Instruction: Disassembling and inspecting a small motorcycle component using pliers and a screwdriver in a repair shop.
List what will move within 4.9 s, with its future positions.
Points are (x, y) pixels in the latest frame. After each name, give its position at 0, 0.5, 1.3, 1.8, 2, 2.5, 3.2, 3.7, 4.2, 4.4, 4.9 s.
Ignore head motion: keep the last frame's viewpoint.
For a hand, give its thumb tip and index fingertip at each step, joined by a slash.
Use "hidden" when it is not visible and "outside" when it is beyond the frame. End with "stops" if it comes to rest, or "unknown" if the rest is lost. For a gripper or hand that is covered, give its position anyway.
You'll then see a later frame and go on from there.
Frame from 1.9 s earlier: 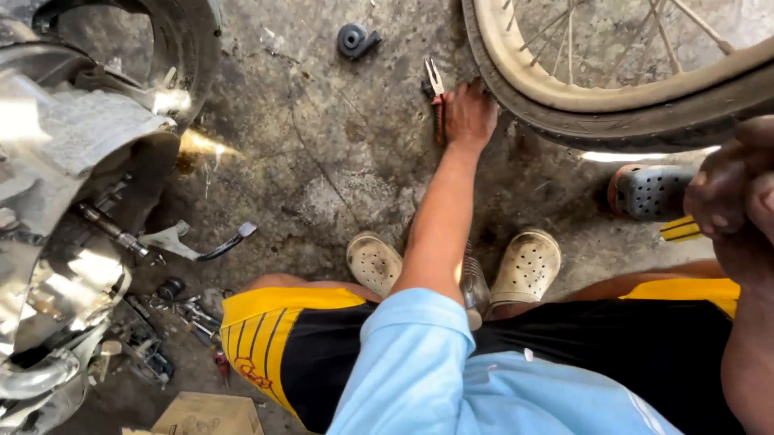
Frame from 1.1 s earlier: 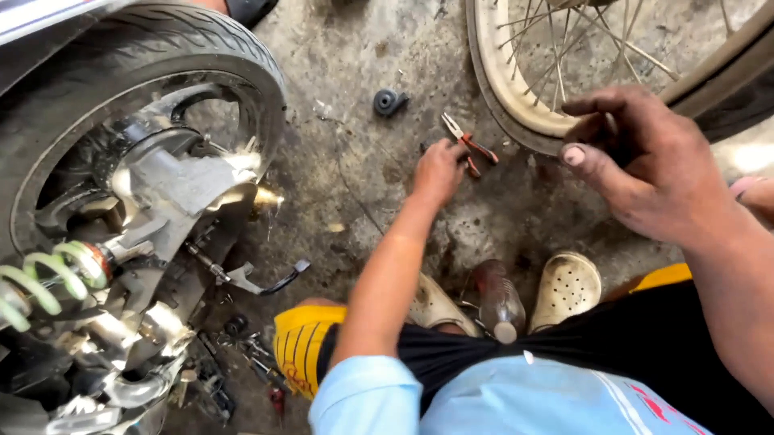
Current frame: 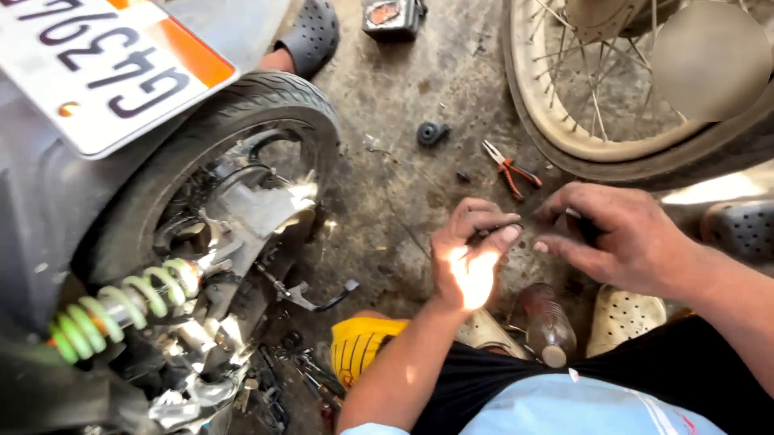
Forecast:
black round gear housing: (431, 134) (431, 134) (431, 134) (431, 134) (431, 134) (431, 134) (435, 139) (452, 151) (487, 250) (491, 254) (483, 253)
yellow-handled screwdriver: (580, 225) (566, 247) (559, 251) (578, 256) (578, 262) (573, 240) hidden hidden (567, 284) (556, 283) (546, 282)
left hand: (515, 230)/(514, 221) (522, 246)/(521, 238) (518, 232)/(520, 237) (516, 242)/(516, 226) (516, 244)/(517, 232) (515, 243)/(522, 238) (453, 163)/(437, 138) (458, 170)/(460, 131) (495, 271)/(490, 221) (495, 270)/(493, 228) (492, 259)/(478, 230)
right hand: (539, 251)/(540, 220) (539, 247)/(547, 237) (526, 246)/(534, 237) (539, 234)/(541, 239) (536, 238)/(540, 244) (532, 257)/(525, 229) (577, 217)/(589, 237) (581, 238)/(589, 233) (536, 290)/(530, 272) (535, 288)/(529, 267) (519, 286)/(518, 269)

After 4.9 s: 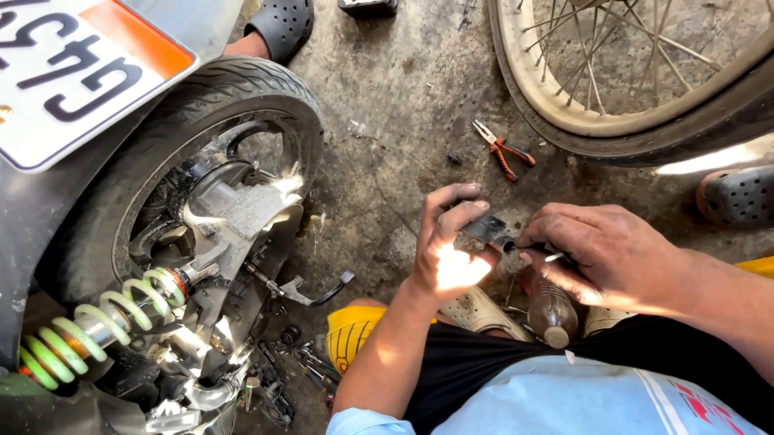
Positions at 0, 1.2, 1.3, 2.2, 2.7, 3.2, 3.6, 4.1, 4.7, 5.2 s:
black round gear housing: (489, 231) (533, 253) (526, 252) (488, 226) (498, 230) (492, 232) (474, 226) (469, 235) (463, 221) (468, 209)
yellow-handled screwdriver: (555, 257) (623, 294) (619, 292) (688, 274) (614, 271) (584, 258) (575, 282) (559, 323) (574, 326) (690, 271)
small cream plastic worm gear: hidden hidden hidden hidden hidden hidden hidden hidden (489, 246) (506, 243)
left hand: (496, 237)/(481, 207) (572, 276)/(540, 227) (566, 274)/(533, 225) (514, 245)/(474, 206) (520, 248)/(504, 213) (524, 251)/(504, 218) (493, 234)/(475, 210) (495, 249)/(473, 220) (508, 247)/(492, 223) (504, 231)/(487, 206)
right hand: (527, 263)/(524, 245) (647, 296)/(613, 279) (638, 294)/(611, 281) (679, 307)/(650, 268) (620, 265)/(550, 242) (619, 279)/(557, 238) (517, 317)/(493, 293) (550, 340)/(525, 303) (560, 335)/(537, 304) (690, 295)/(699, 250)

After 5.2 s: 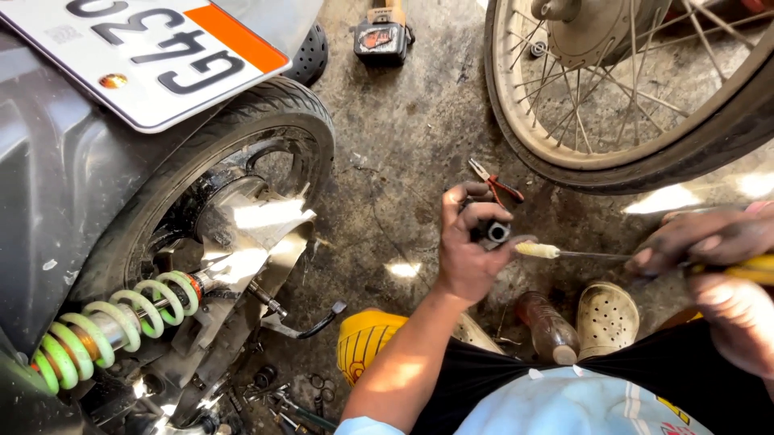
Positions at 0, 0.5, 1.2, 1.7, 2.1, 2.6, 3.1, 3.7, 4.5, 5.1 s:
black round gear housing: (489, 227) (521, 277) (507, 259) (499, 252) (500, 254) (497, 253) (506, 253) (494, 245) (416, 216) (460, 212)
yellow-handled screwdriver: (708, 265) (686, 244) (692, 345) (700, 336) (676, 323) (702, 350) (709, 340) (691, 312) (545, 185) (572, 209)
small cream plastic worm gear: (537, 250) (553, 296) (545, 281) (536, 275) (538, 277) (535, 267) (545, 276) (531, 261) (445, 209) (491, 223)
left hand: (527, 244)/(510, 222) (553, 319)/(558, 287) (549, 289)/(547, 270) (540, 281)/(540, 262) (546, 281)/(542, 267) (536, 270)/(531, 254) (548, 285)/(552, 261) (537, 271)/(533, 248) (458, 214)/(450, 197) (500, 220)/(488, 210)
right hand: (710, 285)/(713, 246) (672, 267)/(666, 238) (641, 343)/(628, 327) (646, 333)/(635, 332) (626, 326)/(630, 322) (655, 345)/(624, 328) (669, 332)/(673, 353) (703, 338)/(704, 338) (534, 187)/(542, 180) (532, 224)/(535, 211)

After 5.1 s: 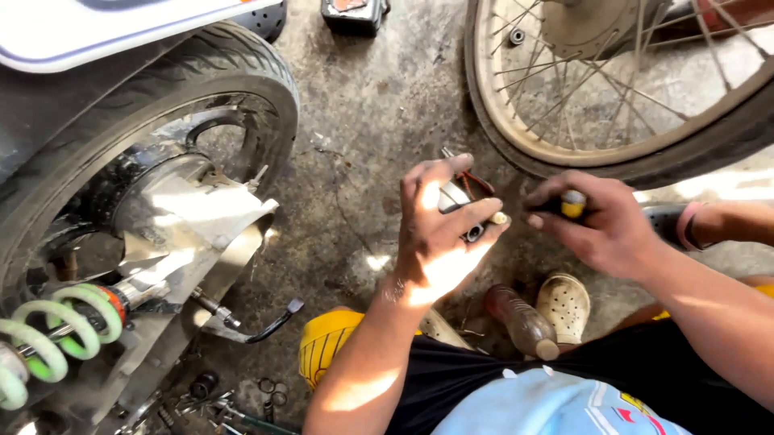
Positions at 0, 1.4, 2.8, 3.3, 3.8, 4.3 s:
black round gear housing: (462, 205) (517, 235) (522, 232) (528, 236) (542, 244) (545, 249)
yellow-handled screwdriver: (571, 204) (609, 255) (602, 264) (668, 285) (644, 284) (702, 303)
small cream plastic worm gear: (498, 219) (556, 259) (550, 258) (565, 264) (577, 274) (575, 278)
left hand: (507, 216)/(496, 205) (545, 258)/(547, 254) (557, 257)/(542, 257) (570, 272)/(568, 253) (589, 285)/(583, 264) (590, 288)/(575, 270)
right hand: (528, 219)/(530, 205) (572, 287)/(573, 251) (568, 258)/(560, 253) (750, 269)/(713, 267) outside/(769, 330) (732, 333)/(727, 333)

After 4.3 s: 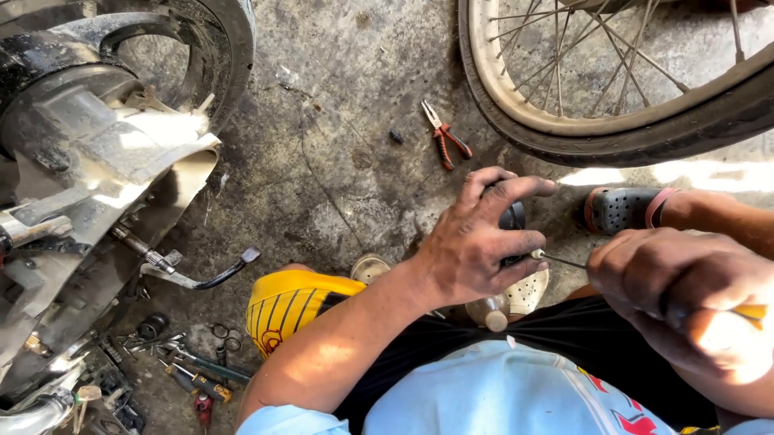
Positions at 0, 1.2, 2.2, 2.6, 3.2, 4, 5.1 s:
black round gear housing: (512, 220) (516, 217) (514, 218) (515, 221) (498, 211) (509, 226) (507, 228)
yellow-handled screwdriver: (665, 296) (621, 268) (622, 275) (621, 273) (668, 289) (624, 281) (632, 286)
small cream plastic worm gear: (537, 254) (547, 254) (549, 255) (549, 257) (540, 243) (551, 261) (552, 263)
left hand: (551, 266)/(539, 246) (553, 264)/(552, 244) (557, 257)/(550, 241) (557, 256)/(547, 243) (551, 249)/(542, 234) (559, 266)/(550, 250) (558, 266)/(558, 249)
right hand: (693, 334)/(683, 329) outside/(735, 332) outside/(751, 344) outside/(737, 336) (666, 315)/(761, 327) outside/(738, 347) outside/(740, 350)

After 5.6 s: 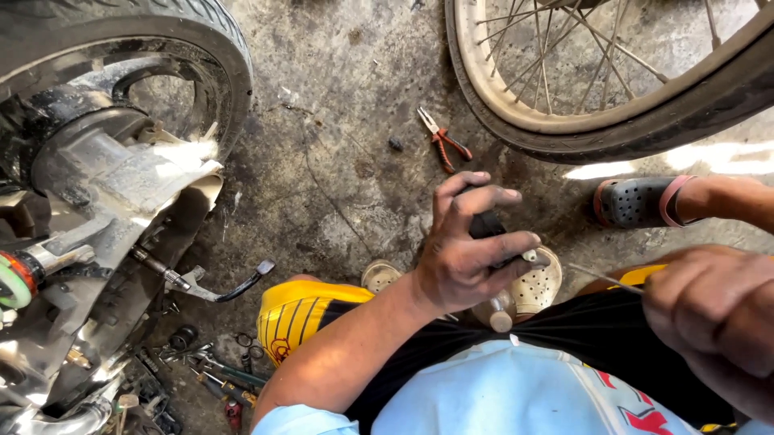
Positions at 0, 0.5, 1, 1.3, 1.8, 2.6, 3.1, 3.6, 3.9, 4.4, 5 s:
black round gear housing: (486, 225) (497, 231) (481, 224) (485, 222) (491, 228) (487, 219) (492, 222) (487, 218) (487, 219) (484, 213) (467, 208)
yellow-handled screwdriver: (634, 290) (588, 288) (633, 276) (598, 275) (665, 317) (610, 283) (592, 283) (627, 285) (618, 288) (576, 256) (544, 232)
small cream plastic worm gear: (530, 255) (537, 264) (523, 248) (530, 248) (532, 254) (530, 254) (534, 258) (529, 254) (528, 259) (524, 249) (491, 227)
left hand: (544, 261)/(535, 241) (543, 269)/(541, 251) (538, 252)/(520, 236) (543, 255)/(528, 236) (542, 259)/(529, 240) (535, 264)/(539, 239) (537, 266)/(538, 244) (538, 271)/(537, 241) (535, 272)/(539, 246) (529, 264)/(529, 236) (491, 264)/(496, 213)
right hand: (703, 341)/(745, 351) (707, 374)/(689, 354) (689, 313)/(743, 277) outside/(721, 342) (704, 354)/(693, 344) (755, 375)/(741, 357) (687, 336)/(714, 351) (726, 344)/(755, 355) outside/(740, 365) (714, 368)/(690, 344) (524, 246)/(500, 221)

